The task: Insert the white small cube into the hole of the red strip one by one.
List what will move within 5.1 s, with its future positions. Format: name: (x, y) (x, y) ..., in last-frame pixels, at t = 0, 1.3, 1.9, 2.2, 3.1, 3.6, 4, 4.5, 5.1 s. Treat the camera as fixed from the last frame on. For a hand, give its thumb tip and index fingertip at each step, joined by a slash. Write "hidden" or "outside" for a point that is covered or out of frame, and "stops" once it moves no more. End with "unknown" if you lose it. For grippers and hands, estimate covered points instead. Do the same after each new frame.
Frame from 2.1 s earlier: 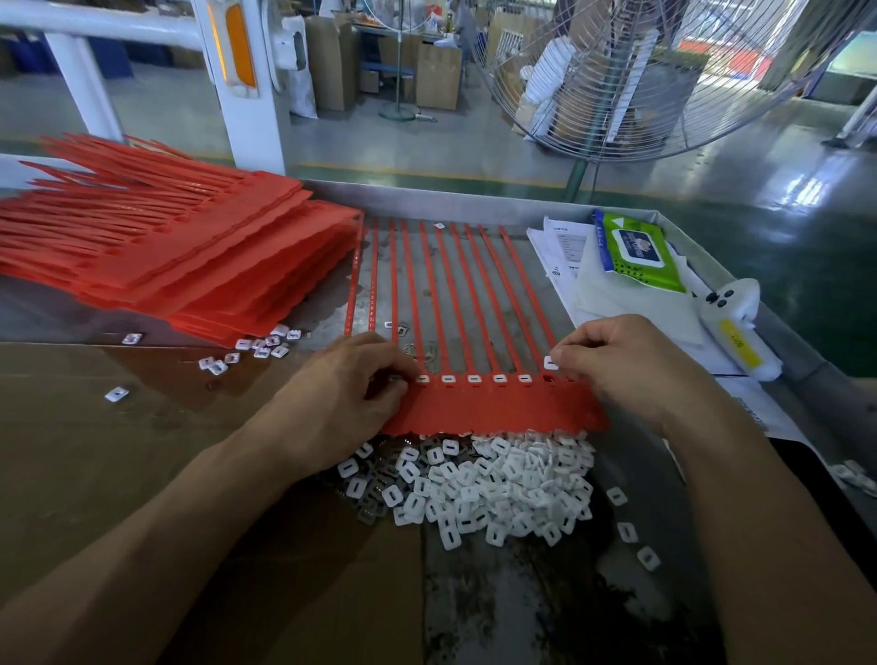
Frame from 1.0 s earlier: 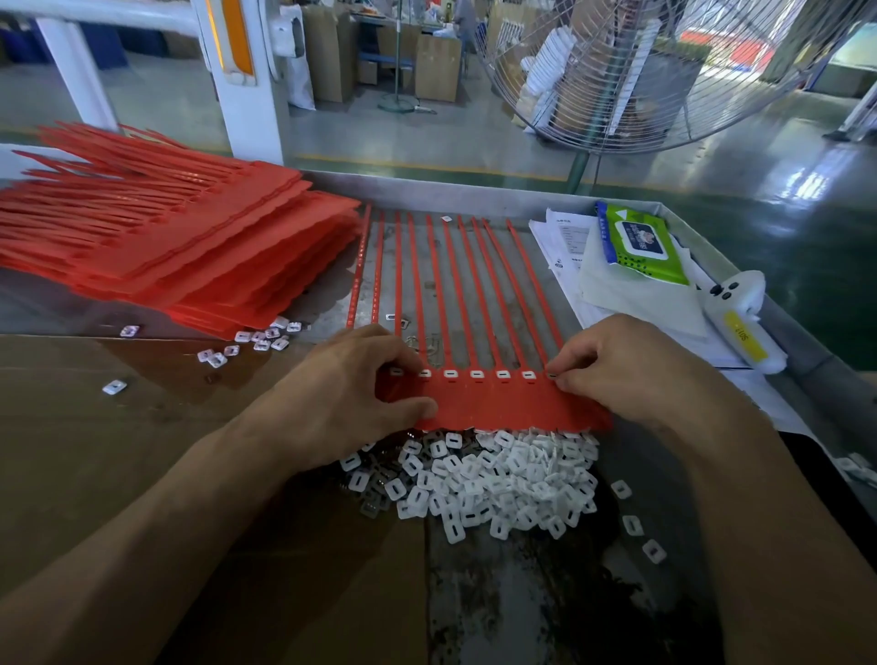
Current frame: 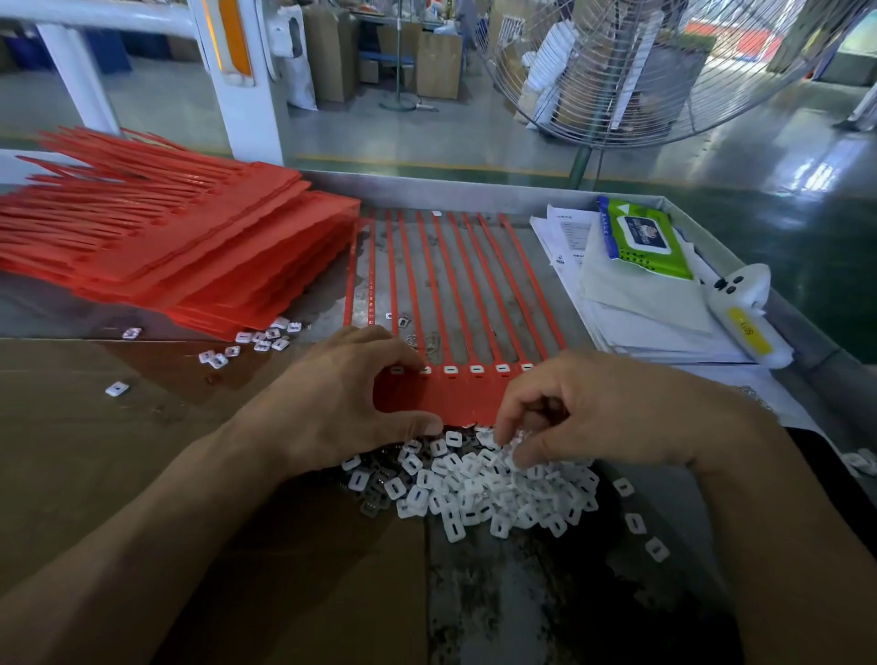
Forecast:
small white plastic cube: (517, 443) (577, 356) (576, 368) (576, 368) (574, 365) (574, 364) (581, 363) (576, 367) (572, 366)
right hand: (505, 462)/(498, 443) (583, 352)/(578, 350) (572, 362)/(577, 369) (568, 357)/(588, 372) (572, 359)/(573, 365) (574, 355)/(570, 359) (590, 361)/(581, 358) (581, 359)/(568, 357) (573, 360)/(576, 365)

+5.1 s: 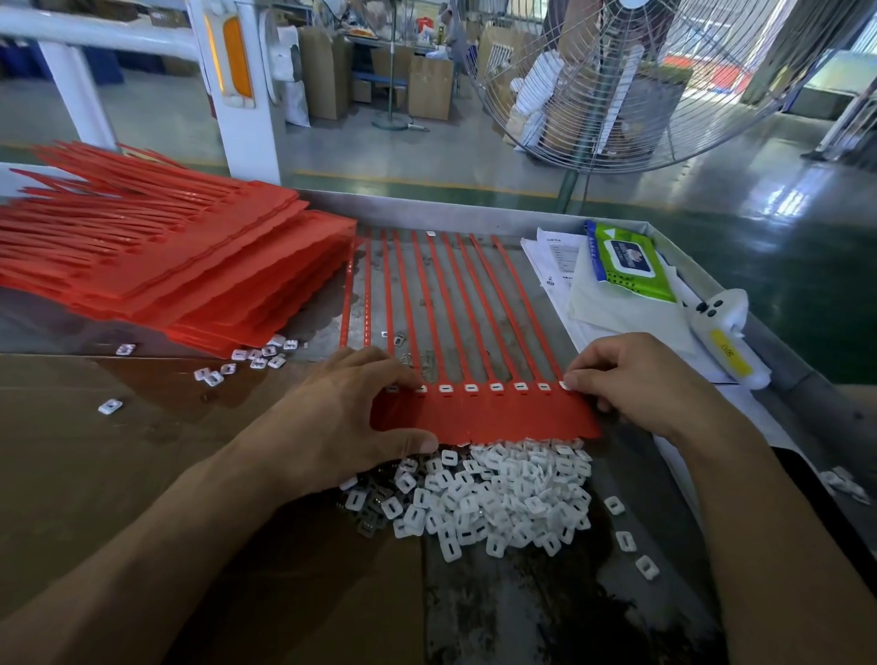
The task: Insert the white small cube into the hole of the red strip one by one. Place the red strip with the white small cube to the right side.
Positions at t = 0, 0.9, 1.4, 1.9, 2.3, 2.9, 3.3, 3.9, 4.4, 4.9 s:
red plastic seal strip: (470, 400) (470, 400) (470, 400) (459, 401) (459, 402) (460, 400) (473, 374) (462, 367) (464, 356) (481, 329)
small white plastic cube: (565, 385) (562, 386) (565, 379) (568, 373) (571, 368) (571, 368) hidden hidden hidden hidden
left hand: (439, 445)/(429, 381) (438, 444)/(429, 381) (439, 446)/(429, 380) (370, 358)/(345, 368) (358, 369)/(329, 380) (350, 356)/(358, 365) (350, 340)/(360, 339) (342, 316)/(363, 302) (332, 300)/(354, 280) (354, 313)/(374, 317)
right hand: (565, 379)/(567, 384) (554, 373)/(561, 380) (558, 381)/(564, 380) (555, 375)/(579, 396) (562, 357)/(574, 377) (566, 352)/(563, 365) (590, 322)/(578, 321) (561, 331)/(549, 333) (537, 338)/(534, 323) (554, 329)/(555, 316)

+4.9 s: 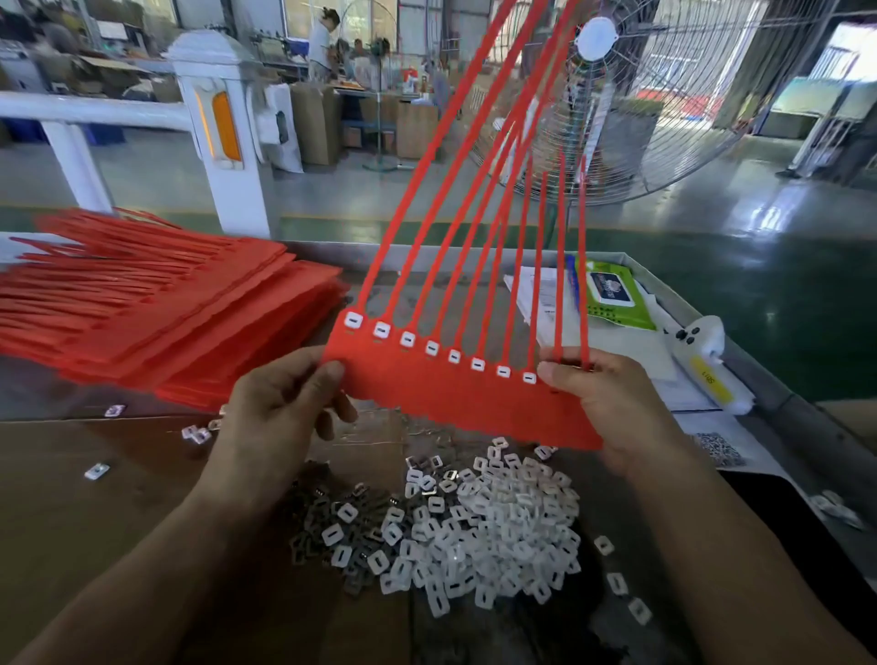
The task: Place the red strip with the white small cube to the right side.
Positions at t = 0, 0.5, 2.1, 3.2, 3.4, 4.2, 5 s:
red plastic seal strip: (462, 376) (459, 376) (532, 329) (522, 324) (520, 324) (507, 328) (507, 328)
red plastic seal strip: hidden hidden hidden hidden (276, 330) (368, 354) (507, 345)
left hand: (340, 367)/(359, 369) (334, 361)/(351, 357) (307, 358)/(326, 350) unknown
right hand: (536, 367)/(536, 355) (540, 360)/(540, 348) (591, 336)/(576, 371) (527, 349)/(516, 388) (521, 348)/(512, 388) (487, 313)/(419, 326) (575, 326)/(594, 287)

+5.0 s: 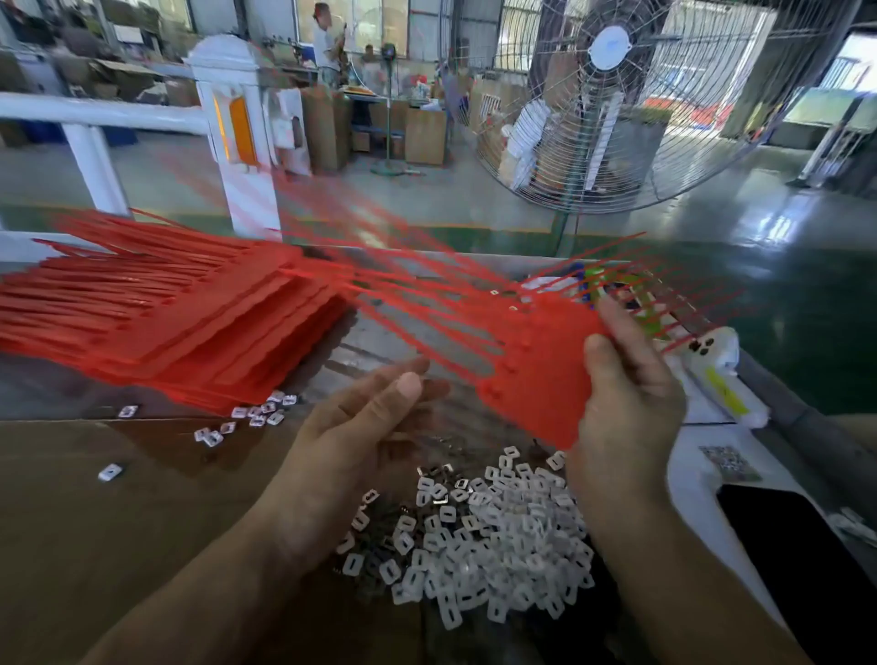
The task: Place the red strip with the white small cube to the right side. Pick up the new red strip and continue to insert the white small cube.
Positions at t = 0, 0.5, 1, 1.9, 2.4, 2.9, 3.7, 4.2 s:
red plastic seal strip: (521, 354) (465, 373) (457, 387) (435, 427) (439, 425) (426, 431) (429, 421) (421, 400)
left hand: (410, 385)/(434, 371) (417, 412)/(425, 387) (376, 395)/(389, 366) (343, 408)/(348, 357) (342, 410)/(343, 373) (338, 404)/(327, 363) (347, 407)/(335, 357) (356, 407)/(347, 377)
right hand: (591, 336)/(611, 297) (551, 340)/(553, 318) (572, 354)/(570, 336) (532, 400)/(536, 385) (540, 395)/(543, 387) (473, 408)/(474, 394) (356, 522)/(360, 513) (358, 507)/(371, 503)

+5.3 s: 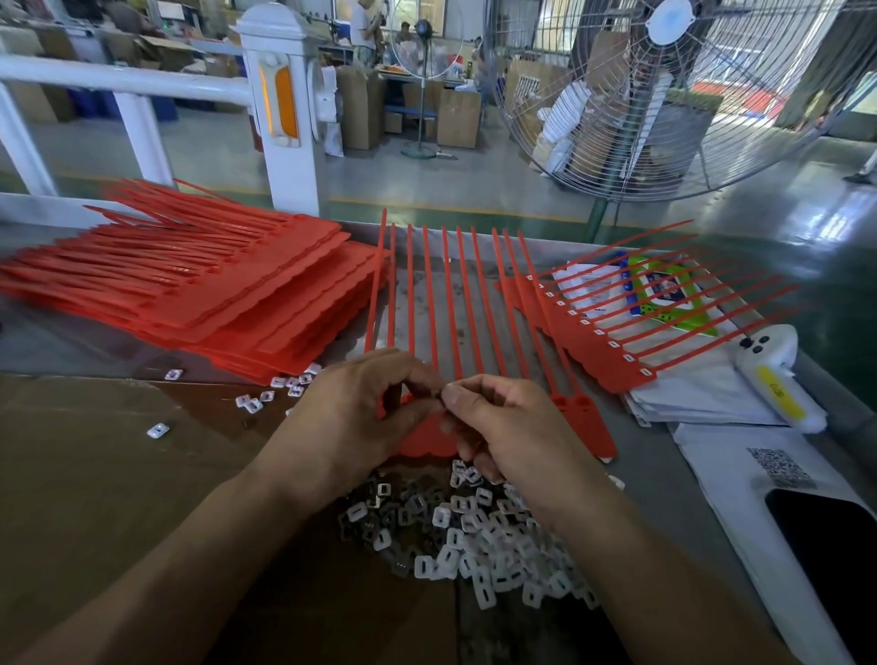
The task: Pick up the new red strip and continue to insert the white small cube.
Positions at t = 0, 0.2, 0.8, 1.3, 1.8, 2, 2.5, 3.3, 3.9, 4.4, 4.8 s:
small metal clip: (441, 398) (441, 397) (417, 374) (362, 386) (365, 398) (365, 396) hidden hidden hidden hidden hidden
small metal clip: hidden hidden hidden hidden hidden hidden hidden (404, 449) (431, 409) (434, 400) (429, 393)
left hand: (436, 406)/(446, 391) (436, 405)/(444, 390) (413, 384)/(420, 374) (357, 381)/(362, 378) (356, 393)/(366, 387) (354, 391)/(367, 386) (355, 367)/(371, 364) (387, 379)/(401, 375) (428, 414)/(438, 402) (428, 406)/(439, 395) (425, 399)/(434, 388)
right hand: (446, 385)/(434, 404) (443, 379)/(433, 406) (439, 390)/(431, 405) (427, 408)/(424, 423) (418, 422)/(416, 429) (416, 426)/(412, 433) (394, 503)/(393, 484) (406, 447)/(391, 438) (433, 410)/(428, 385) (437, 402)/(426, 406) (432, 396)/(417, 410)

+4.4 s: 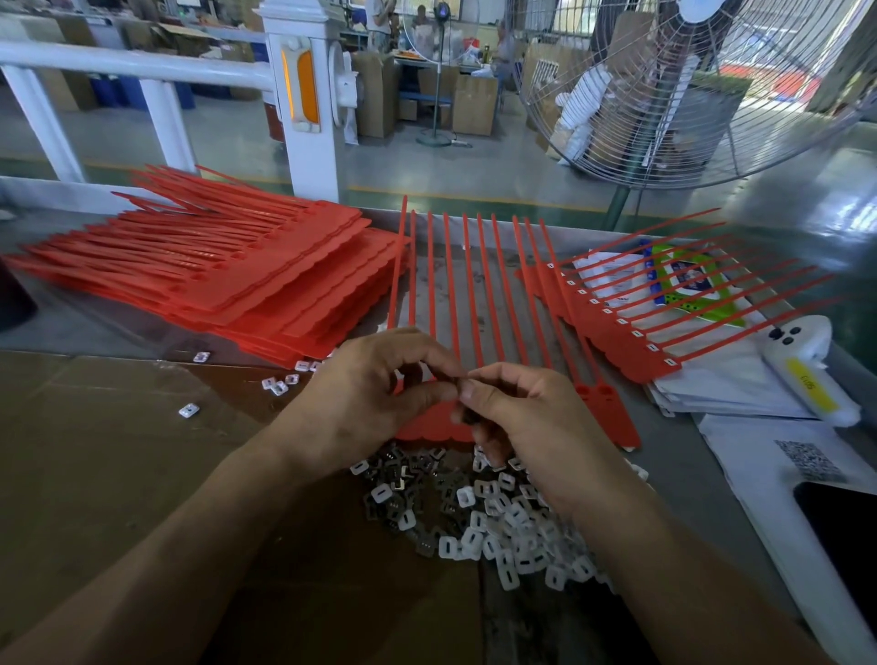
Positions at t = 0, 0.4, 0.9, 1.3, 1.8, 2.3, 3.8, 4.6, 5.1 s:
small metal clip: (458, 385) (454, 378) (443, 361) (411, 379) (412, 381) hidden hidden hidden hidden
left hand: (452, 391)/(463, 380) (449, 383)/(458, 373) (437, 365)/(438, 356) (410, 374)/(415, 367) (408, 376)/(416, 369) (424, 372)/(432, 364) (456, 369)/(455, 376) (456, 386)/(464, 371) (420, 351)/(421, 344)
right hand: (461, 387)/(450, 391) (457, 381)/(441, 394) (465, 379)/(453, 379) (457, 398)/(450, 372) (467, 399)/(458, 365) (471, 385)/(464, 369) (474, 364)/(459, 362) (474, 371)/(454, 384) (468, 368)/(455, 373)

